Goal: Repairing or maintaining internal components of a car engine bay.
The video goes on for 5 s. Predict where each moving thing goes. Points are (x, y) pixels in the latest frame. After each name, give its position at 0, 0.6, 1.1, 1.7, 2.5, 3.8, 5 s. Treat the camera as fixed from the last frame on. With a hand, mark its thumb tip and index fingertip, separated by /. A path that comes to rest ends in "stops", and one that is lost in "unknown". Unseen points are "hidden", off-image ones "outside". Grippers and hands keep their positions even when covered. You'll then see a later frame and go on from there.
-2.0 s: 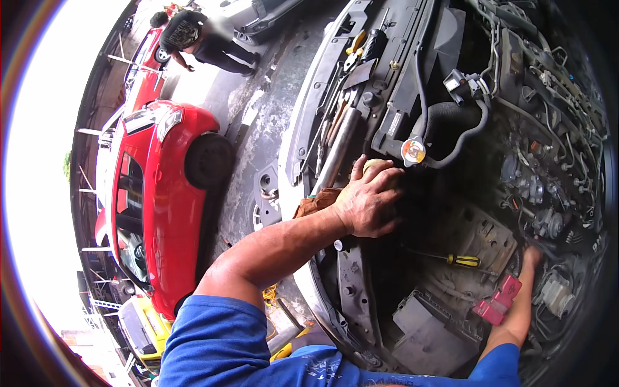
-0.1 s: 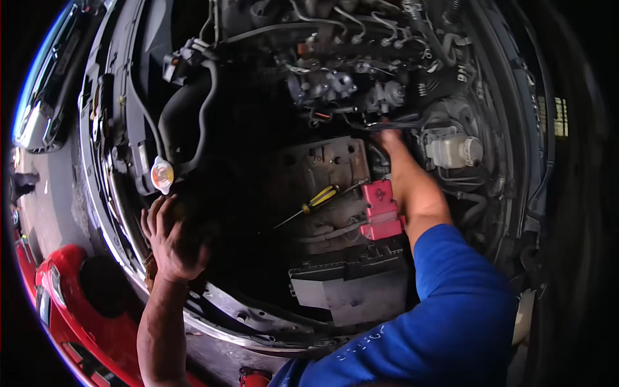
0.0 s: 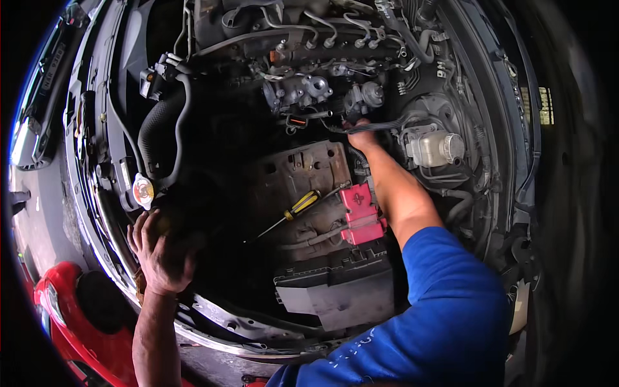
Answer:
ratchet wrench with dark handle: hidden hidden hidden hidden hidden (334, 188) (281, 200)
chrome deep socket: hidden hidden hidden hidden hidden (311, 146) (338, 150)
left hand: (192, 249)/(176, 225) (191, 249)/(171, 228) (190, 249)/(170, 228) (190, 248)/(172, 227) (190, 250)/(172, 227) (329, 177)/(336, 173) (325, 202)/(306, 196)
right hand: (341, 124)/(350, 114) (360, 116)/(357, 119) (343, 123)/(346, 123) (348, 120)/(351, 129) (362, 113)/(355, 119) (335, 178)/(327, 168) (335, 147)/(332, 152)

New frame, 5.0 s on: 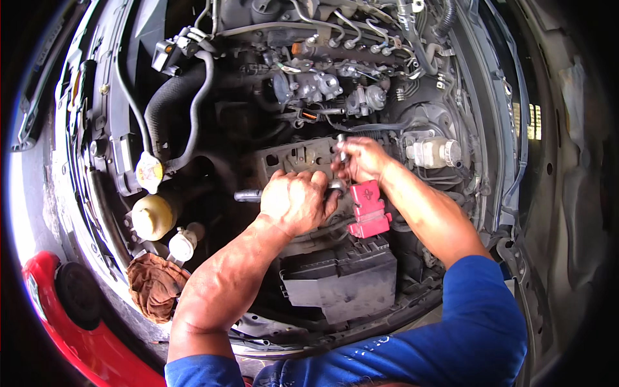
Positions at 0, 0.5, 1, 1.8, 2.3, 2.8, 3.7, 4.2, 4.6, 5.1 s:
left hand: (332, 195)/(313, 188) (328, 203)/(309, 195) (327, 207)/(310, 198) stops
right hand: (339, 144)/(335, 148) (351, 133)/(354, 136) (339, 125)/(340, 130) (339, 122)/(343, 124) (339, 125)/(342, 129) (339, 122)/(342, 124) (336, 120)/(346, 122) (335, 124)/(346, 125) (335, 121)/(346, 120) (340, 120)/(346, 121)

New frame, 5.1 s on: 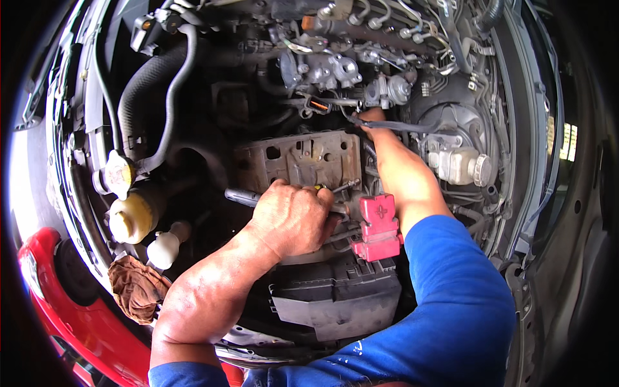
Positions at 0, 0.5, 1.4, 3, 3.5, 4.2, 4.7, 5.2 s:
ratchet wrench with dark handle: (284, 204) (284, 194) (290, 175) (418, 171) (394, 132) (381, 118) (401, 113) (384, 113)
chrome deep socket: hidden hidden (358, 154) (376, 140) hidden hidden hidden hidden
left hand: (331, 221)/(315, 205) (331, 212)/(313, 197) (339, 197)/(326, 179) (335, 201)/(324, 174) (327, 209)/(322, 185) (325, 214)/(323, 190) (322, 216)/(322, 192) (323, 220)/(326, 193)
right hand: (356, 110)/(362, 111) (375, 127)/(373, 131) (358, 161)/(345, 133) (417, 182)/(420, 162) (383, 133)/(383, 128) (367, 122)/(371, 115) (383, 107)/(389, 107) (356, 117)/(366, 113)

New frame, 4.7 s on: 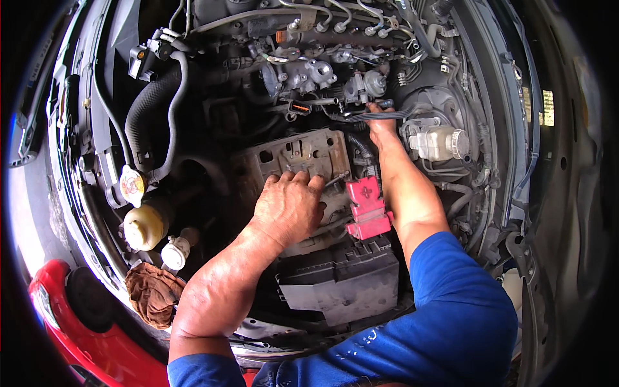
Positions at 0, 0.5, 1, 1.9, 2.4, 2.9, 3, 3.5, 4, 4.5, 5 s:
ratchet wrench with dark handle: (381, 104) (366, 107) (353, 109) (347, 113) (350, 107) (335, 109) (333, 108) (336, 109) hidden hidden hidden
metal extension pipe: (102, 230) (102, 230) (102, 230) (102, 230) (104, 243) (86, 276) (94, 297) (284, 160) (350, 120) (375, 82) (375, 82)
left hand: (316, 207)/(314, 184) (318, 210)/(317, 185) (319, 207)/(318, 183) (110, 261)/(93, 254) (123, 261)/(104, 256) (117, 295)/(99, 275) (115, 301)/(93, 279) (258, 233)/(245, 184) (359, 106)/(351, 107) (385, 92)/(391, 68) (429, 88)/(421, 69)
right hand: (364, 101)/(369, 101) (340, 115)/(349, 109) (341, 112)/(344, 114) (340, 111)/(342, 113) (339, 110)/(346, 111) (336, 114)/(338, 112) (334, 115)/(336, 113) (332, 115)/(334, 112) (327, 115)/(330, 115) (324, 116)/(329, 110) (330, 117)/(336, 111)

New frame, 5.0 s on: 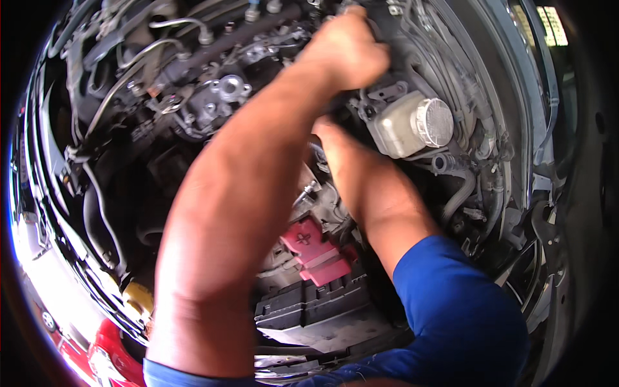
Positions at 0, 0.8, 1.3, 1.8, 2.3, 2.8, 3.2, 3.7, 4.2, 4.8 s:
metal extension pipe: (285, 75) (287, 73) (265, 108) (245, 146) (296, 66) (299, 50) (275, 89) (247, 140) (283, 84) (285, 60)
left hand: (371, 47)/(354, 24) (299, 67)/(302, 55) (364, 46)/(352, 36) (234, 157)/(219, 137) (312, 66)/(311, 53) (322, 57)/(322, 47) (347, 44)/(348, 38) (242, 147)/(227, 132) (307, 80)/(298, 62) (303, 65)/(306, 56)

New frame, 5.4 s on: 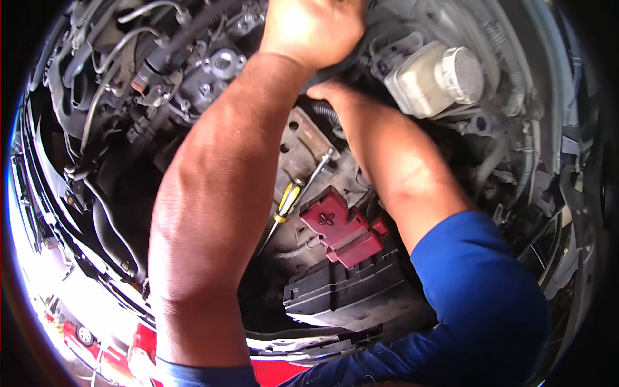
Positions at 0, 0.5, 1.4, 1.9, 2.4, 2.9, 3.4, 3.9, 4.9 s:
metal extension pipe: (259, 76) (247, 120) (304, 15) (307, 9) outside outside outside outside hidden
left hand: outside (235, 135)/(216, 125) (315, 12)/(313, 4) (318, 9)/(315, 0) (330, 6)/outside (342, 2)/outside (347, 3)/outside (352, 2)/outside outside

